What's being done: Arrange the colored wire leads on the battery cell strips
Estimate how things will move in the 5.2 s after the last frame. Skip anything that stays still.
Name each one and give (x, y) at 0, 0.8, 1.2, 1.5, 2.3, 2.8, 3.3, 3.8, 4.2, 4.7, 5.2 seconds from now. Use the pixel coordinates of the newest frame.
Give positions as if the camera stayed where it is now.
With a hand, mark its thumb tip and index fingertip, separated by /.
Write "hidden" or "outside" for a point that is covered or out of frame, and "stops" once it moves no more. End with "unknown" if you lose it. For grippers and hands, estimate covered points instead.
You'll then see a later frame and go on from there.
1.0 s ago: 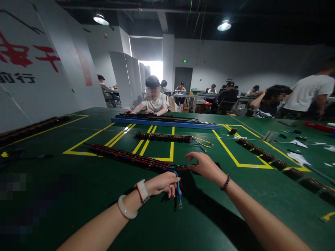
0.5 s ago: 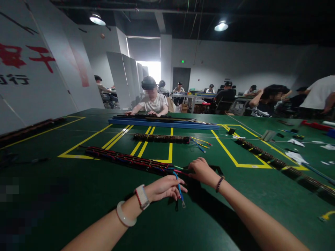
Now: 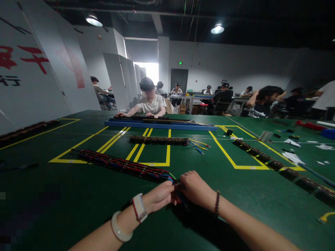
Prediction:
left hand: (182, 187)/(179, 188) (181, 187)/(180, 192) (180, 185)/(179, 188) (179, 183)/(179, 185) (180, 185)/(182, 190) (181, 182)/(179, 187) (175, 190)/(169, 193) (180, 188)/(179, 190) (181, 189)/(181, 190) (180, 186)/(184, 189) (182, 187)/(181, 188)
right hand: (181, 187)/(183, 187) (189, 172)/(192, 172) (186, 173)/(184, 172) (185, 188)/(176, 183) (159, 170)/(163, 172) (184, 174)/(181, 171) (184, 173)/(181, 172) (177, 183)/(172, 164) (181, 172)/(177, 166) (192, 179)/(186, 167) (186, 184)/(187, 184)

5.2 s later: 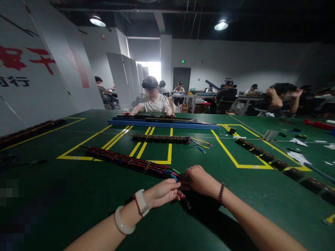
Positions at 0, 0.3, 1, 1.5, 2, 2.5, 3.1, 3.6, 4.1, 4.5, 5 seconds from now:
right hand: (187, 181)/(188, 181) (185, 185)/(185, 186) (191, 169)/(193, 169) (188, 170)/(185, 168) (183, 185)/(178, 179) (165, 166)/(169, 169) (184, 176)/(181, 164) (187, 173)/(184, 168) (175, 185)/(173, 163) (186, 166)/(182, 160) (193, 176)/(191, 171)

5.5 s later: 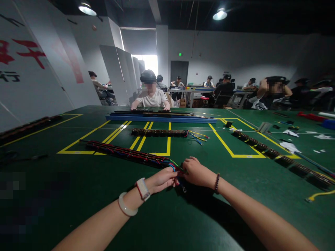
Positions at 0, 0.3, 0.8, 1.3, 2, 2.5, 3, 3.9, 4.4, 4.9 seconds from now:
left hand: (182, 173)/(180, 175) (181, 171)/(179, 175) (179, 169)/(178, 174) (179, 169)/(177, 172) (178, 168)/(178, 171) (178, 172)/(177, 174) (180, 169)/(178, 171) (170, 164)/(169, 169) (165, 159)/(167, 154) (166, 159)/(167, 153)
right hand: (184, 173)/(185, 173) (179, 177)/(185, 174) (187, 156)/(191, 155) (185, 166)/(180, 163) (180, 168)/(177, 165) (161, 159)/(162, 160) (181, 165)/(178, 158) (177, 173)/(172, 167) (167, 170)/(171, 158) (174, 163)/(175, 156)

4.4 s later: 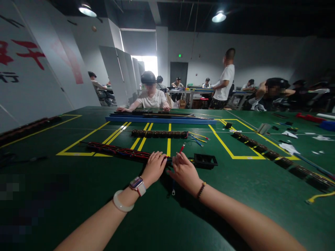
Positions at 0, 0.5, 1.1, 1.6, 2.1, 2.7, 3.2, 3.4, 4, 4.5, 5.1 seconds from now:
cell strip with red and blue wires: (130, 153) (129, 153) (148, 146) (155, 142) stops
cell strip with yellow wires: (273, 156) (273, 156) (273, 156) (273, 156) (273, 156) (265, 152) (263, 151) (261, 151) (253, 143) (211, 135) (150, 157)
black plastic housing: (205, 161) (205, 161) (221, 157) (221, 148) stops
left hand: (166, 161)/(167, 156) (167, 161)/(168, 155) (168, 163)/(170, 156) (168, 164)/(170, 158) (168, 165)/(170, 159) (167, 165)/(170, 159) (168, 165)/(170, 160) (168, 165)/(170, 160) (168, 166)/(171, 160) (171, 168)/(176, 166) (183, 202)/(183, 196)
right hand: (167, 172)/(171, 160) (174, 165)/(175, 158) (192, 146)/(197, 147) (195, 144)/(196, 139) (239, 140)/(241, 133) (273, 158)/(285, 160) (267, 157)/(277, 159) (262, 154)/(270, 157) (255, 144)/(260, 145) (215, 139)/(218, 135) (158, 160)/(163, 156)

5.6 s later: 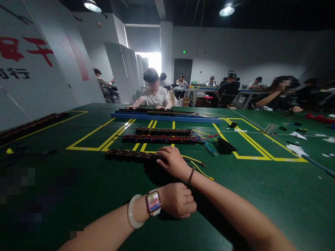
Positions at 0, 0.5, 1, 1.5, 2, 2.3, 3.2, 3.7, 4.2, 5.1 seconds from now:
cell strip with yellow wires: (147, 156) (147, 157) (143, 158) (144, 158) (141, 157) stops
left hand: (192, 214)/(192, 207) (187, 185)/(189, 186) (188, 176)/(188, 181) (184, 167)/(188, 173) (185, 167)/(187, 170) (187, 169)/(186, 173) (183, 170)/(180, 175) (184, 174)/(180, 178) (188, 172)/(185, 181) (180, 162)/(182, 168)
right hand: (158, 161)/(156, 154) (190, 163)/(190, 165) (183, 165)/(184, 169) (186, 166)/(186, 167) (184, 164)/(182, 166) (184, 159)/(185, 159) (185, 160)/(183, 160) (185, 159)/(183, 159) (180, 167)/(182, 163) (179, 170)/(181, 168)

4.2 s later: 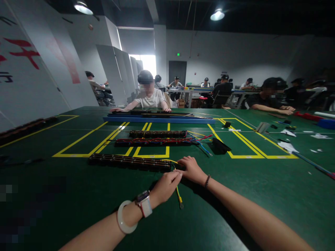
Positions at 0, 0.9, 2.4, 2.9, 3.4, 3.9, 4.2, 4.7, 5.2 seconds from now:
left hand: (183, 175)/(179, 185) (174, 165)/(177, 171) (176, 170)/(178, 175) (174, 170)/(173, 177) (178, 175)/(174, 182) (184, 176)/(181, 189) (178, 170)/(181, 175) (173, 165)/(179, 172) (173, 164)/(180, 174)
right hand: (175, 171)/(177, 166) (174, 174)/(176, 171) (178, 165)/(176, 164) (178, 164)/(176, 163) (178, 163)/(176, 163) (174, 171)/(175, 167) (175, 165)/(176, 169) (174, 173)/(175, 172) (176, 171)/(179, 173)

